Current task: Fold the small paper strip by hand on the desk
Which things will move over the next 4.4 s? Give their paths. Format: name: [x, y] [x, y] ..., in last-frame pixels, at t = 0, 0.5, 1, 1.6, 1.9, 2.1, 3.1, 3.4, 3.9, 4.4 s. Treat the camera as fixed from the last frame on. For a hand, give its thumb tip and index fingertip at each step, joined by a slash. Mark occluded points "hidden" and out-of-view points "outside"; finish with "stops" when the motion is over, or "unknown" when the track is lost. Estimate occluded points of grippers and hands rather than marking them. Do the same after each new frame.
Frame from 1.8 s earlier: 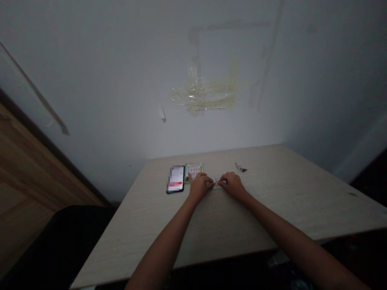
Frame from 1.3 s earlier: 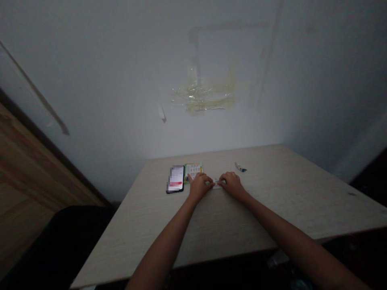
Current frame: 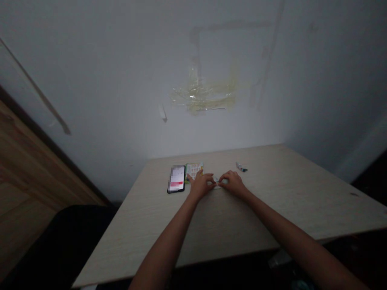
left hand: [216, 185]/[215, 184] [211, 186]/[215, 183] [209, 186]/[215, 183] [210, 186]/[211, 183] [210, 184]/[211, 184] [208, 183]/[210, 183] [216, 184]/[213, 184] [216, 184]/[214, 183] [213, 184]/[216, 181] [211, 186]/[216, 182]
right hand: [219, 184]/[220, 181] [223, 183]/[220, 181] [229, 184]/[221, 180] [225, 184]/[223, 180] [225, 183]/[224, 180] [225, 183]/[224, 180] [221, 183]/[221, 181] [219, 183]/[221, 181] [225, 182]/[221, 181] [229, 183]/[221, 181]

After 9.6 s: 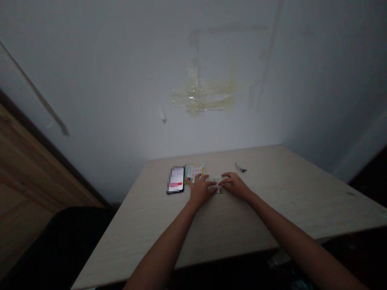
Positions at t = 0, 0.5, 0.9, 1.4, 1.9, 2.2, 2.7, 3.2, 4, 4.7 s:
right hand: [222, 184]/[220, 184] [221, 179]/[219, 177] [221, 180]/[219, 175] [222, 183]/[220, 177] [223, 182]/[222, 176] [223, 180]/[222, 179] [222, 181]/[222, 181] [224, 179]/[224, 175] [224, 181]/[223, 181] [225, 184]/[224, 184]

